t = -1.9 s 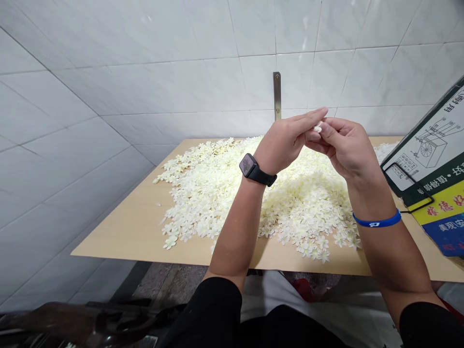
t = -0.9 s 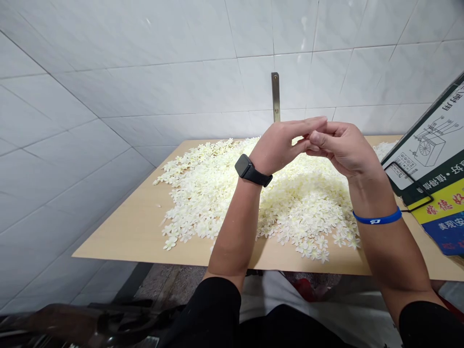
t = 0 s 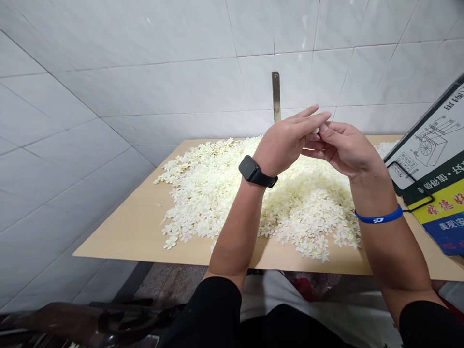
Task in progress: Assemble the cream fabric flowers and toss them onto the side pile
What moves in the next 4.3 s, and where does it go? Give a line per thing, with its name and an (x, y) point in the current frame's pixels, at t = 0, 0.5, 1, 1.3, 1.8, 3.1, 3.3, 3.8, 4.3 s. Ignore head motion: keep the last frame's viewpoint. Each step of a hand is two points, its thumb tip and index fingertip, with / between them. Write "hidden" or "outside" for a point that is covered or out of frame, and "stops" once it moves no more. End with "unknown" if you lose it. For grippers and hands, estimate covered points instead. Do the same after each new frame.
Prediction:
small stack of cream fabric flowers: (318, 130) (325, 124) (316, 143) (317, 135) (322, 125) (329, 128) (316, 127) (320, 142) (319, 155)
left hand: (302, 132)/(338, 118) (308, 136)/(337, 112) (309, 138)/(335, 126) (309, 132)/(332, 123) (318, 134)/(325, 122) (317, 107)/(312, 137) (321, 110)/(314, 139) (324, 127)/(312, 154) (321, 139)/(310, 164)
right hand: (316, 122)/(313, 138) (312, 124)/(311, 135) (312, 131)/(307, 136) (318, 121)/(311, 137) (314, 128)/(309, 110) (317, 117)/(325, 146) (319, 117)/(327, 145) (322, 133)/(330, 158) (320, 151)/(326, 172)

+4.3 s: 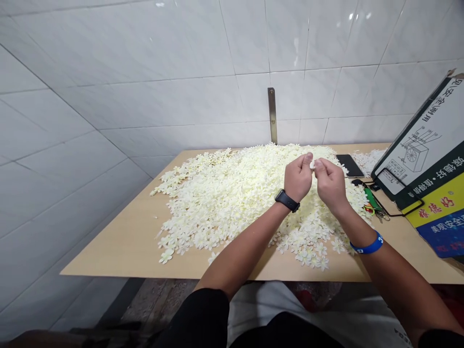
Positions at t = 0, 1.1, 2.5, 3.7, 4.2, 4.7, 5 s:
small stack of cream fabric flowers: (313, 163) (305, 187) (313, 188) (311, 193) (309, 190) (313, 188) (310, 191)
left hand: (314, 149)/(306, 172) (307, 174)/(296, 193) (308, 191)/(312, 189) (306, 189)/(308, 191) (301, 186)/(300, 193) (306, 192)/(307, 189) (306, 191)/(309, 191)
right hand: (314, 160)/(321, 179) (304, 193)/(305, 185) (312, 192)/(313, 191) (308, 197)/(311, 194) (311, 194)/(312, 193) (313, 190)/(316, 191) (309, 196)/(312, 193)

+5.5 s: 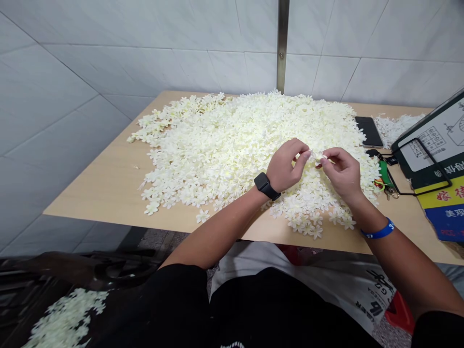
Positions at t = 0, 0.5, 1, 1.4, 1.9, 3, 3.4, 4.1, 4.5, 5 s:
left hand: (312, 152)/(307, 159) (309, 155)/(312, 151) (313, 156)/(316, 157) (316, 153)/(310, 159) (312, 156)/(313, 152) (314, 156)/(315, 156) (313, 155)/(315, 158) (311, 153)/(313, 150) (315, 157)/(316, 159) (314, 155)/(317, 160)

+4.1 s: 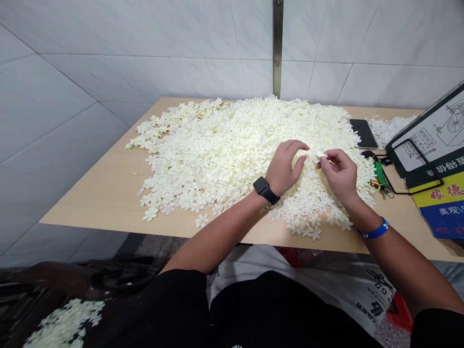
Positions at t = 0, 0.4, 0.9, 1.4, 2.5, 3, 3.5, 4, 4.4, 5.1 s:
left hand: (308, 156)/(309, 153) (312, 159)/(313, 162) (310, 158)/(313, 163) (308, 156)/(306, 158) (314, 161)/(315, 163) (305, 155)/(306, 156) (313, 159)/(311, 160) stops
right hand: (319, 158)/(322, 160) (313, 167)/(315, 165) (315, 166)/(315, 166) (320, 159)/(321, 160) (318, 166)/(317, 166) (321, 158)/(324, 160) (320, 160)/(322, 166) (315, 162)/(316, 161) (319, 161)/(319, 165) (315, 164)/(315, 164)

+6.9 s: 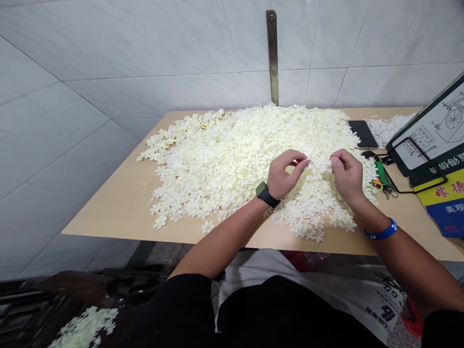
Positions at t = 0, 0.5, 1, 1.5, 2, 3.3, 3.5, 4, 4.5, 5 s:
right hand: (330, 156)/(332, 167) (313, 168)/(314, 170) (319, 162)/(319, 167) (315, 165)/(316, 163) (322, 159)/(323, 165) (333, 158)/(332, 158) (335, 158)/(334, 156) (337, 158)/(336, 156) (335, 158)/(333, 158) (332, 159)/(328, 162)

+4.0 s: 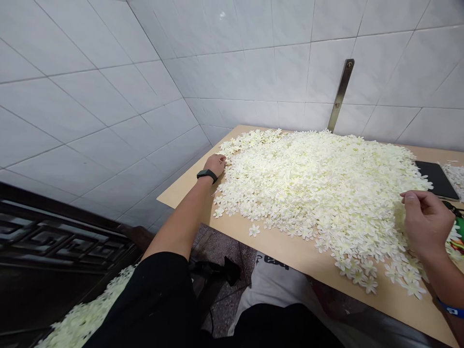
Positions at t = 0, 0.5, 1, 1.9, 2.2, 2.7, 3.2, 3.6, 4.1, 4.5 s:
small stack of cream fabric flowers: hidden hidden (295, 164) (388, 198) (386, 202) (388, 205) (380, 206) (386, 212) (382, 213) (381, 210)
left hand: (225, 161)/(226, 160) (225, 163)/(225, 165) (298, 165)/(303, 161) (375, 209)/(399, 203) (378, 206)/(394, 199) (382, 209)/(390, 202) (379, 208)/(391, 206) (389, 222)/(413, 199) (391, 233)/(399, 197) (375, 211)/(393, 204)
right hand: (404, 199)/(402, 197) (402, 199)/(398, 199) (401, 200)/(394, 202) (380, 208)/(378, 196) (384, 204)/(380, 198) (387, 204)/(385, 204) (387, 209)/(373, 207) (390, 221)/(372, 208) (383, 209)/(378, 210) (387, 209)/(376, 209)

